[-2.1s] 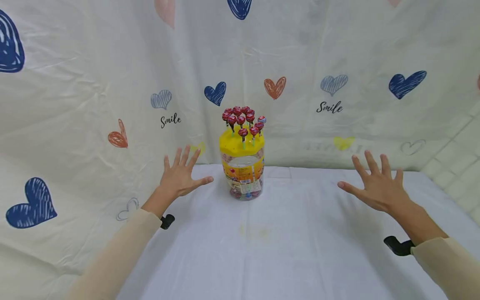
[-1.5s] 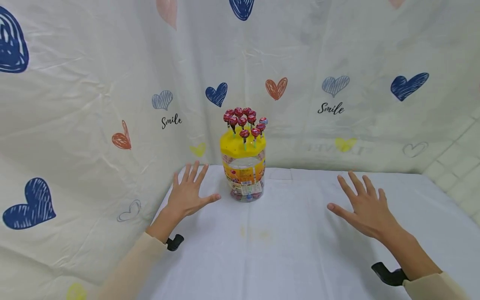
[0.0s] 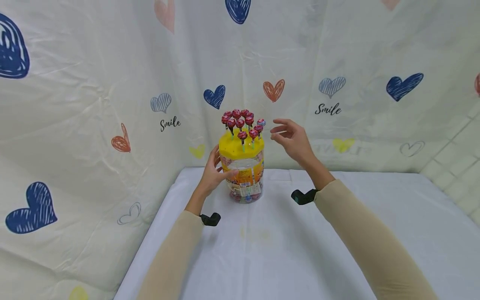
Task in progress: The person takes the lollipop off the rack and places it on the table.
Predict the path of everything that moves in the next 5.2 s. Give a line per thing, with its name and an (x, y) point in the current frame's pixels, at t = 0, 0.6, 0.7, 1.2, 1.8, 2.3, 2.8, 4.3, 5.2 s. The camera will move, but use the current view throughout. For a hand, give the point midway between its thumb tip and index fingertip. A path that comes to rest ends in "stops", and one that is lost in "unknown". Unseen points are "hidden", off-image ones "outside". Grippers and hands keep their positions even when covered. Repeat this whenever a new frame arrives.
blue lollipop: (261, 122) (261, 123) (261, 123) (261, 123) (271, 119) (287, 136) (295, 155) (293, 181) (291, 182)
right hand: (279, 127) (269, 123) (269, 123) (268, 124) (276, 119) (291, 136) (299, 155) (299, 183) (297, 184)

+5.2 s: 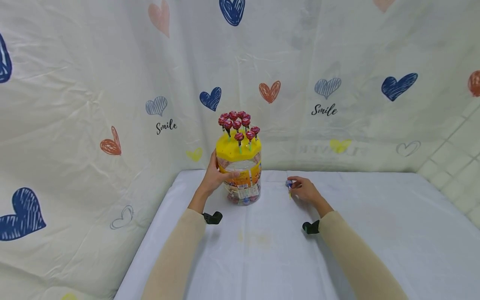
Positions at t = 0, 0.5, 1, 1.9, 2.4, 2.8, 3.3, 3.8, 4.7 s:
red lollipop with yellow stick: (255, 130) (255, 130) (255, 130) (255, 130) (255, 130) (260, 122) (274, 133) (291, 150) (303, 177)
right hand: (295, 185) (298, 183) (293, 150) (264, 131) (262, 131) (265, 123) (279, 133) (296, 150) (308, 179)

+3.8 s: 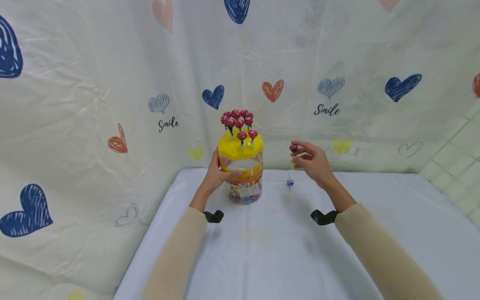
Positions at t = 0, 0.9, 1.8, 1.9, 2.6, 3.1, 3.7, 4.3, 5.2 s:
red lollipop with yellow stick: (293, 149) (305, 176) (300, 181) stops
right hand: (298, 150) (309, 178) (306, 183) (306, 183) (306, 184) (306, 183) (302, 165) (279, 142) (259, 136)

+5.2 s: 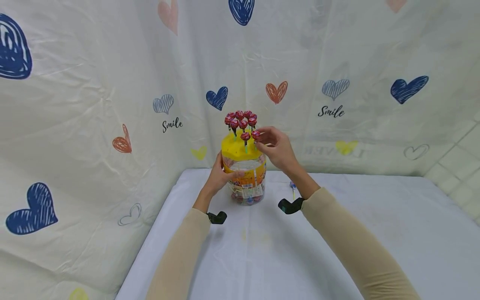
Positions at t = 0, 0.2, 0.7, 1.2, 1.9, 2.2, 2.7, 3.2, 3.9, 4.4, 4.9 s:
red lollipop with green stick: (256, 135) (256, 134) (260, 126) (281, 128) (307, 154) (313, 167) (317, 181) (314, 184) (311, 184) stops
right hand: (262, 137) (262, 136) (265, 127) (286, 128) (310, 154) (317, 167) (322, 182) (318, 187) stops

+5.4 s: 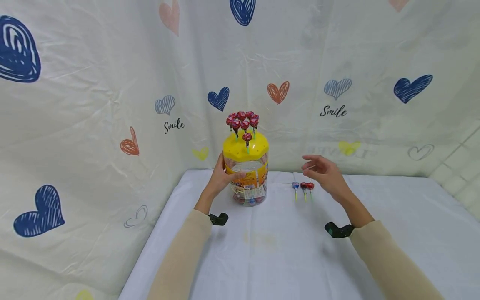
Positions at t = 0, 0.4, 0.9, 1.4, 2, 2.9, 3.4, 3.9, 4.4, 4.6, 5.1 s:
dark red lollipop with green stick: (247, 137) (247, 137) (247, 137) (247, 138) (251, 131) (295, 155) (312, 168) (320, 179) (320, 185) stops
right hand: (309, 164) (286, 150) (262, 141) (253, 139) (258, 133) (301, 157) (318, 168) (325, 179) (326, 186) stops

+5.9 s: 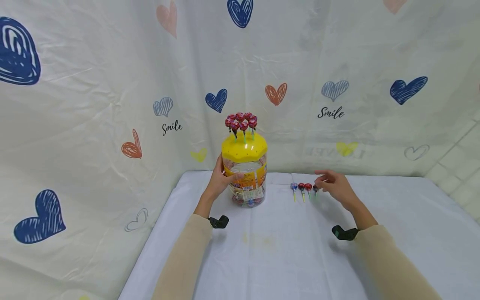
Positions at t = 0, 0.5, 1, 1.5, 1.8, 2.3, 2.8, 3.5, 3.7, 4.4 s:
red lollipop with green stick: (253, 123) (253, 123) (253, 123) (253, 122) (252, 123) (261, 120) (284, 138) (311, 162) (317, 169) (329, 184)
right hand: (322, 177) (295, 153) (272, 134) (262, 126) (259, 124) (266, 119) (289, 138) (316, 163) (322, 169) (334, 185)

